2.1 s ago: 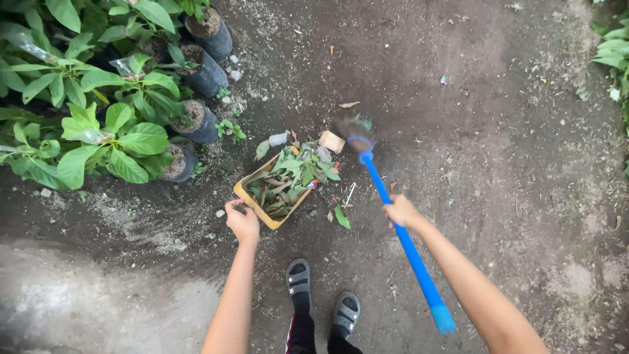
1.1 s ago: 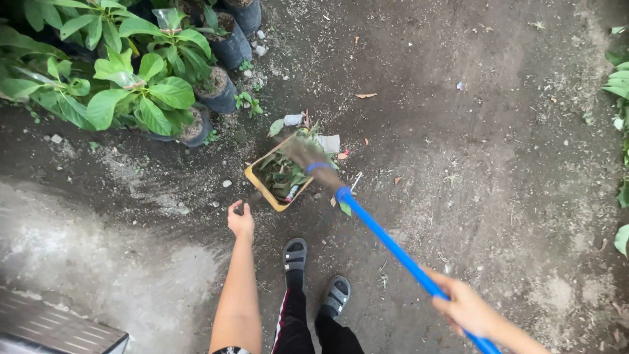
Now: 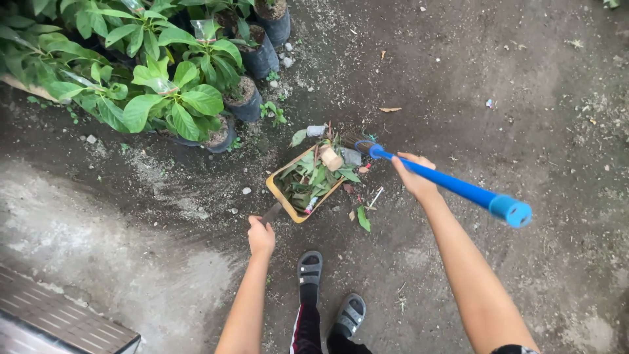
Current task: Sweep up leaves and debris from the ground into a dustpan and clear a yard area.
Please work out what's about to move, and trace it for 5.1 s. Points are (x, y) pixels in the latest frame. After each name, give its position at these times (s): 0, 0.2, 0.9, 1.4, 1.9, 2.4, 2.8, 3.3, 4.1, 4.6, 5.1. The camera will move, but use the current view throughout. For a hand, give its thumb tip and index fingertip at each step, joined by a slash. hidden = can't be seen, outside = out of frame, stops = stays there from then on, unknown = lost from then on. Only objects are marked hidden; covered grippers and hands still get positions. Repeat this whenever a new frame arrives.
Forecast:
blue-handled broom: (423, 171) (414, 170) (438, 133) (385, 162) (421, 136) (393, 162) (456, 179) (452, 215) (403, 259) (369, 207) (362, 225)
yellow dustpan with handle: (303, 187) (302, 182) (293, 195) (289, 202) (290, 204) (292, 200) (296, 203) (299, 217) (282, 223) (269, 224) (254, 256)
beige cylindrical container: (330, 158) (330, 158) (285, 190) (290, 198) (290, 198) (290, 198) (290, 198) (290, 198) (290, 198) (290, 198) (280, 228)
pile of green leaves and debris: (313, 181) (313, 181) (307, 183) (303, 190) (303, 190) (303, 190) (303, 190) (303, 190) (284, 224) (273, 226) (261, 257)
crushed clear plastic cup: (351, 156) (351, 156) (335, 164) (338, 168) (338, 168) (338, 168) (338, 168) (338, 168) hidden hidden hidden
left hand: (268, 223)/(257, 218) (269, 221)/(259, 216) (245, 220)/(240, 223) (248, 242)/(245, 247) (257, 240)/(250, 246) (257, 243)/(251, 248) (260, 243)/(253, 247) (253, 248)/(245, 251) (238, 261)/(226, 261) (245, 255)/(239, 257) (231, 277)/(228, 287)
right hand: (394, 159)/(399, 154) (388, 155)/(390, 150) (406, 135)/(395, 135) (348, 153)/(343, 153) (384, 134)/(380, 138) (361, 149)/(357, 151) (423, 171)/(417, 171) (428, 188)/(426, 188) (352, 234)/(347, 239) (317, 195)/(316, 203) (305, 223)/(307, 230)

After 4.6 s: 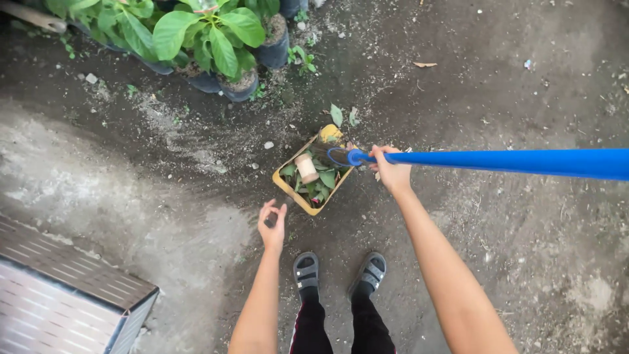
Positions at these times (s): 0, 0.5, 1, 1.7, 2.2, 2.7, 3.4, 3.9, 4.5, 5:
blue-handled broom: (432, 159) (434, 175) (360, 216) outside outside outside outside outside hidden outside
yellow dustpan with handle: (312, 177) (305, 207) outside outside outside outside outside outside outside outside
beige cylindrical container: (306, 168) (300, 188) (266, 253) outside outside outside outside outside outside outside
pile of green leaves and debris: (316, 179) (310, 208) outside outside outside outside outside outside outside outside
left hand: (287, 207)/(280, 209) (280, 227)/(279, 236) outside outside outside outside outside outside outside outside
right hand: (374, 146)/(371, 154) (370, 171)/(369, 180) (309, 269)/(313, 272) outside outside outside outside outside outside outside

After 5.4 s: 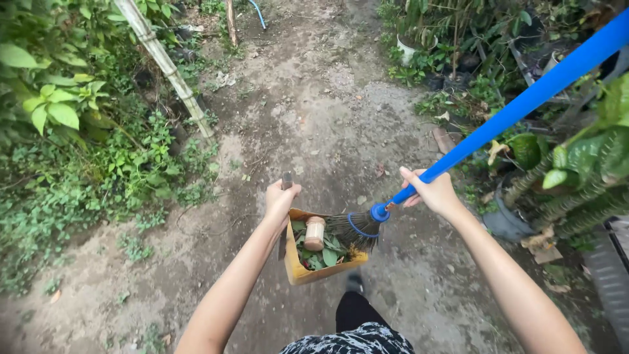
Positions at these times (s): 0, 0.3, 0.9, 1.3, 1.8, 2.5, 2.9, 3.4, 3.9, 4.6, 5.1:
blue-handled broom: (447, 162) (424, 88) (392, 15) outside outside outside outside outside outside outside outside
yellow dustpan with handle: (319, 247) (322, 178) (319, 93) (302, 43) outside outside outside outside outside outside outside
beige cylindrical container: (314, 233) (317, 167) (315, 85) (300, 36) outside outside outside outside outside outside outside
pile of green leaves and debris: (322, 254) (324, 182) (321, 95) (304, 45) (302, 1) outside outside outside outside outside outside
left hand: (299, 189)/(296, 190) (301, 130)/(299, 131) (297, 59)/(296, 59) (290, 12)/(289, 11) outside outside outside outside outside outside outside
right hand: (404, 170)/(406, 187) (383, 105)/(386, 121) (363, 29)/(366, 42) outside outside outside outside outside outside outside outside

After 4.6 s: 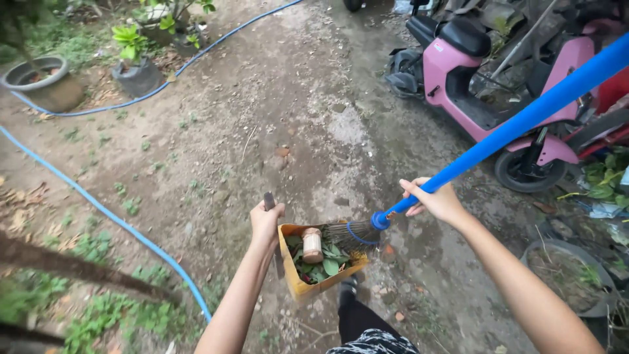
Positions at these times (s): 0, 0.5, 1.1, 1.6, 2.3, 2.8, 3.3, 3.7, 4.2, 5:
blue-handled broom: (447, 174) (405, 63) (369, 24) outside outside outside outside outside outside outside
yellow dustpan with handle: (316, 260) (307, 145) (297, 81) (296, 36) outside outside outside outside outside outside
beige cylindrical container: (312, 245) (306, 135) (295, 74) (295, 30) outside outside outside outside outside outside
pile of green leaves and debris: (321, 265) (313, 148) (299, 83) (298, 38) outside outside outside outside outside outside
left hand: (283, 207)/(280, 206) (278, 114)/(274, 113) (283, 55)/(281, 54) (288, 13)/(287, 11) outside outside outside outside outside outside
right hand: (405, 182)/(406, 196) (368, 78)/(372, 90) (346, 31)/(349, 42) outside/(347, 7) outside outside outside outside outside outside

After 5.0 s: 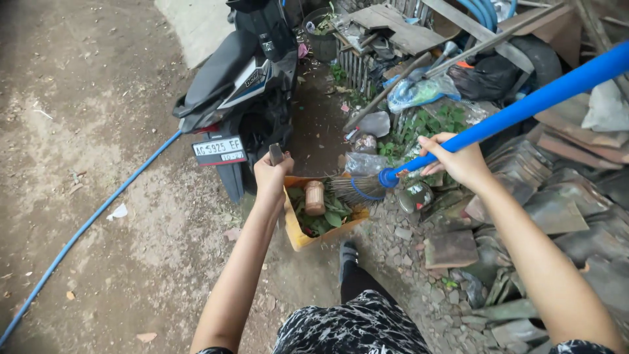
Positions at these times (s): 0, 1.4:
blue-handled broom: (454, 145) outside
yellow dustpan with handle: (319, 209) (307, 21)
beige cylindrical container: (314, 198) (306, 13)
pile of green leaves and debris: (323, 215) (310, 24)
left hand: (291, 162)/(287, 162) outside
right hand: (424, 139)/(423, 152) outside

